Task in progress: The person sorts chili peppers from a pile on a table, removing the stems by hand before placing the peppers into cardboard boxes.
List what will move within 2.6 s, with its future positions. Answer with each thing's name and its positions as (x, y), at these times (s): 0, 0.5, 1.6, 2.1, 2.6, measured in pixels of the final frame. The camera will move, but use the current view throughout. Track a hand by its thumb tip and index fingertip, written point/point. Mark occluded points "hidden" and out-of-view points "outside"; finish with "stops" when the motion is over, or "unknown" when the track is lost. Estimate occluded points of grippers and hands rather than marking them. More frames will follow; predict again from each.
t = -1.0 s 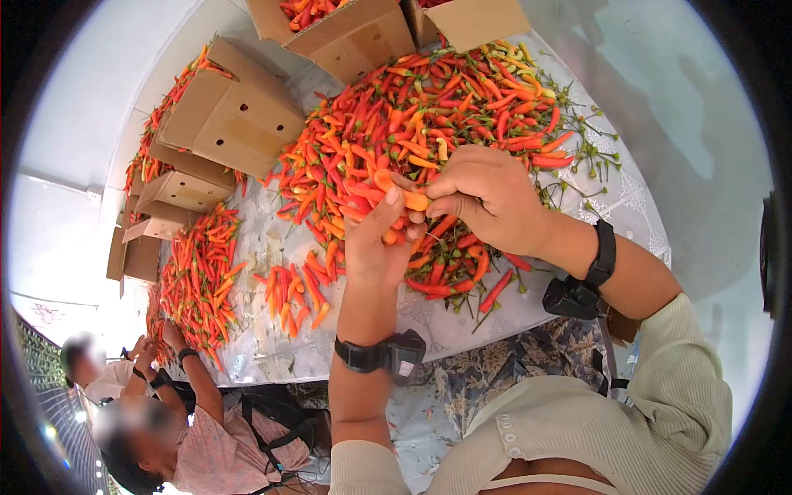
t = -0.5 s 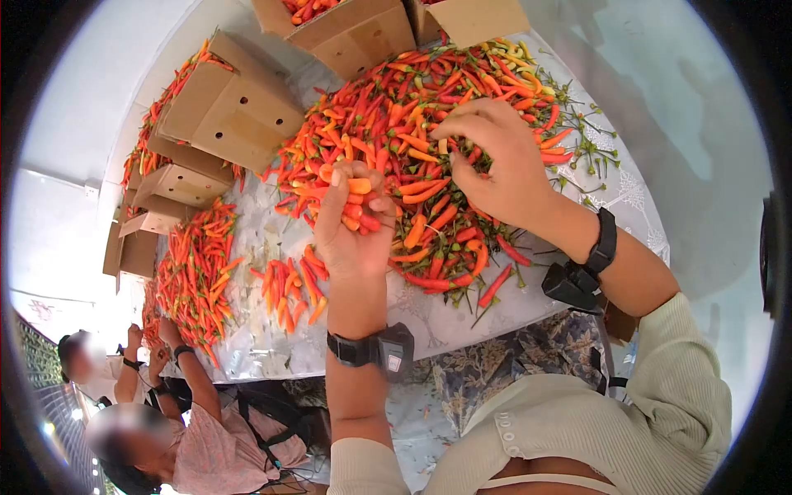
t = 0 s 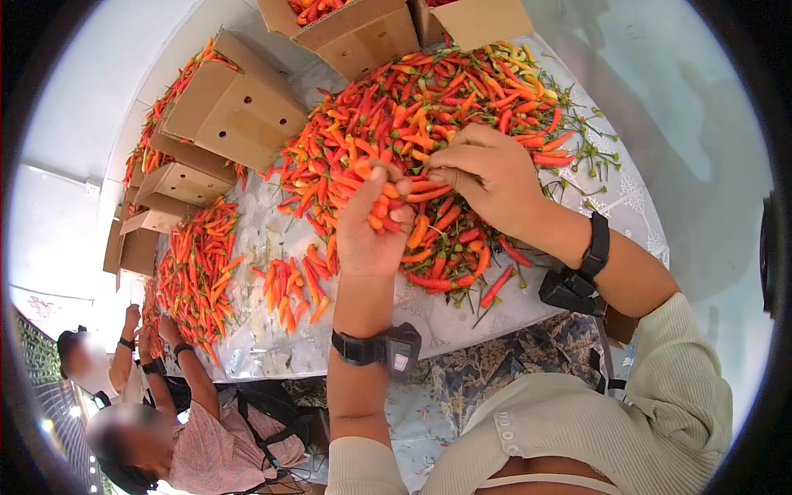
bunch of red and orange chilies: (375, 204) (371, 192) (370, 190) (372, 184) (380, 183)
red chili pepper: hidden (402, 171) (370, 173) hidden hidden
red chili pepper: (553, 160) (553, 160) (553, 160) (526, 140) (453, 131)
left hand: (371, 173)/(375, 164) (399, 173)/(392, 159) (367, 176)/(385, 161) (379, 180)/(385, 164) (407, 185)/(392, 164)
right hand: (443, 178)/(439, 165) (440, 182)/(435, 169) (439, 213)/(436, 199) (542, 150)/(545, 134) (472, 144)/(473, 130)

